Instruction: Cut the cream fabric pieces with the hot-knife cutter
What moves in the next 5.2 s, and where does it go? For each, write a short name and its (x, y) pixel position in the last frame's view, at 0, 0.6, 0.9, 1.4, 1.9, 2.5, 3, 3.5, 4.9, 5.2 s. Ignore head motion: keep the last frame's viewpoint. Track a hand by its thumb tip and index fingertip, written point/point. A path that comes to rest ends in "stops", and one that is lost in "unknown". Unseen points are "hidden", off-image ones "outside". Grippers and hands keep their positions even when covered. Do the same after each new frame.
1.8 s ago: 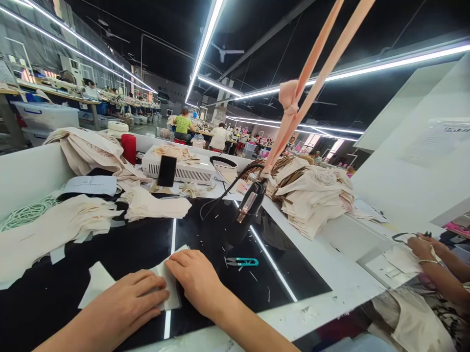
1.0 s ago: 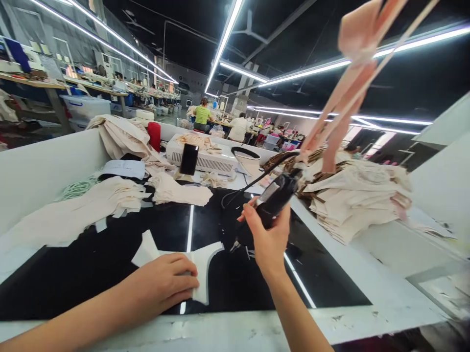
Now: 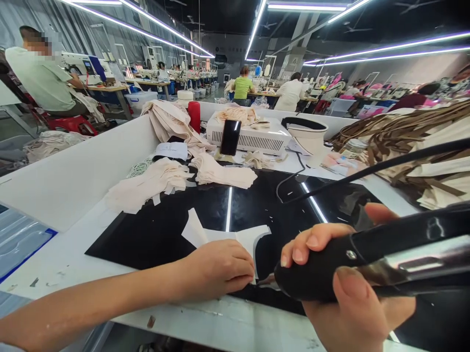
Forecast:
black hot-knife cutter: (397, 258) (362, 246) (361, 248) (350, 246) (345, 241) (348, 242) (350, 242) (348, 240) (350, 239) (347, 237)
left hand: (255, 278)/(254, 285) (259, 276)/(257, 277) (254, 269)/(257, 275) (248, 271)/(256, 281) (250, 270)/(256, 281) (244, 268)/(251, 279) (258, 270)/(251, 271) (252, 268)/(248, 269) (242, 265)/(243, 278) (243, 266)/(245, 281)
right hand: (338, 259)/(376, 209) (323, 251)/(355, 208) (321, 251)/(356, 209) (321, 249)/(352, 208) (316, 242)/(354, 209) (321, 245)/(353, 212) (317, 242)/(356, 210) (311, 238)/(346, 206) (315, 234)/(363, 206) (310, 232)/(352, 205)

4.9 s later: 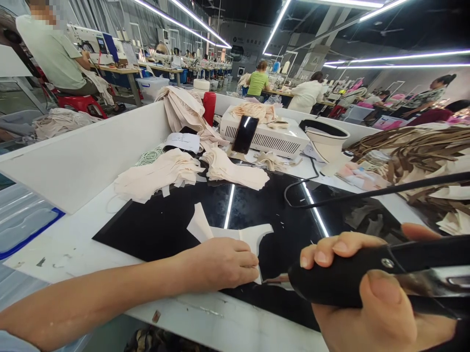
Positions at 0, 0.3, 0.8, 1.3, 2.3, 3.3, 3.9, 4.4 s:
black hot-knife cutter: (423, 272) (417, 269) (418, 268) (408, 269) (418, 237) (430, 230) (401, 230) (421, 241)
cream fabric piece: (231, 244) (231, 245) (230, 245) (232, 247) (230, 267) stops
left hand: (248, 267)/(248, 281) (250, 269)/(250, 283) (248, 267)/(253, 275) (253, 278)/(259, 274) (266, 270)/(273, 267) stops
right hand: (359, 254)/(415, 229) (352, 251)/(402, 226) (349, 248)/(398, 223) (346, 252)/(392, 221) (355, 223)/(397, 208) (361, 220)/(407, 202) (348, 216)/(388, 199) (358, 226)/(403, 210)

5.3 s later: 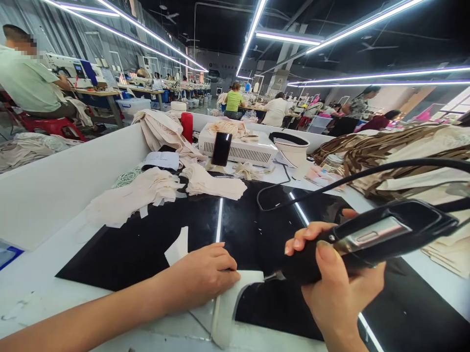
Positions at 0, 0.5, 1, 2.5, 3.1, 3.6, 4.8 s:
black hot-knife cutter: (365, 240) (345, 229) (356, 232) (363, 248) (378, 276) (376, 282) (338, 241)
cream fabric piece: (211, 288) (214, 289) (215, 289) (212, 289) (211, 275) stops
left hand: (233, 279)/(238, 282) (232, 277)/(240, 284) (233, 277)/(239, 283) (230, 275)/(239, 281) (207, 295)/(232, 285) (215, 281)/(226, 285) outside/(245, 292)
right hand: (312, 236)/(345, 214) (298, 224)/(332, 202) (305, 226)/(341, 204) (309, 239)/(345, 215) (311, 260)/(358, 237) (304, 268)/(357, 246) (291, 234)/(322, 215)

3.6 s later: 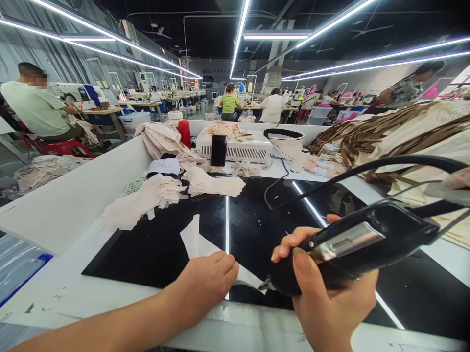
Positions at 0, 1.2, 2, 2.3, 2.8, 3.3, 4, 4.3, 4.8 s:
black hot-knife cutter: (348, 248) (316, 218) (311, 223) (310, 218) (294, 212) (288, 209) (338, 235) (332, 238) (329, 239)
cream fabric piece: (216, 267) (218, 269) (218, 269) (218, 270) (219, 269) (219, 268) (219, 267) (217, 268) (215, 277)
left hand: (222, 273)/(232, 276) (257, 340)/(250, 280) (244, 330)/(242, 283) (242, 330)/(240, 283) (241, 335)/(241, 283) (244, 335)/(243, 282) (225, 276)/(227, 267) (221, 277)/(222, 271) (215, 274)/(210, 280)
right hand: (290, 245)/(333, 220) (277, 218)/(304, 198) (266, 226)/(299, 200) (266, 218)/(298, 196) (256, 212)/(285, 192) (253, 211)/(281, 193) (292, 235)/(320, 206) (286, 234)/(313, 208) (282, 237)/(310, 210)

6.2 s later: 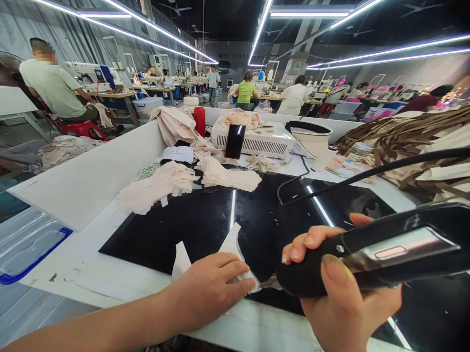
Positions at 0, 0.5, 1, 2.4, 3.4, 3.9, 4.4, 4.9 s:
black hot-knife cutter: (380, 253) (365, 237) (356, 228) (351, 230) (334, 213) (323, 212) (324, 213) (326, 215)
left hand: (244, 285)/(254, 284) (243, 287)/(256, 284) (240, 285)/(256, 284) (241, 283)/(246, 275) (236, 281)/(246, 274) (240, 271)/(239, 265) (227, 248)/(239, 256) (219, 248)/(231, 260)
right hand: (319, 245)/(351, 216) (308, 230)/(342, 207) (304, 223)/(339, 202) (297, 226)/(329, 205) (286, 210)/(321, 193) (278, 209)/(311, 191) (277, 211)/(311, 192) (277, 214)/(310, 195)

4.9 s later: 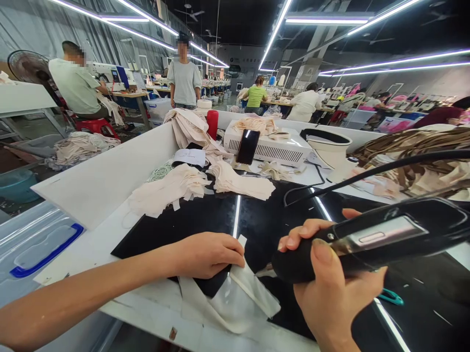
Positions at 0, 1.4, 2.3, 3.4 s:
black hot-knife cutter: (369, 240) (362, 241) (336, 228) (310, 221)
cream fabric piece: (234, 295) (234, 302) (237, 303) (233, 268)
left hand: (231, 258)/(244, 272) (235, 303)/(240, 287) (235, 303)/(242, 287) (232, 298)/(246, 280)
right hand: (308, 232)/(346, 214) (302, 232)/(339, 211) (286, 224)/(319, 204) (271, 215)/(304, 199)

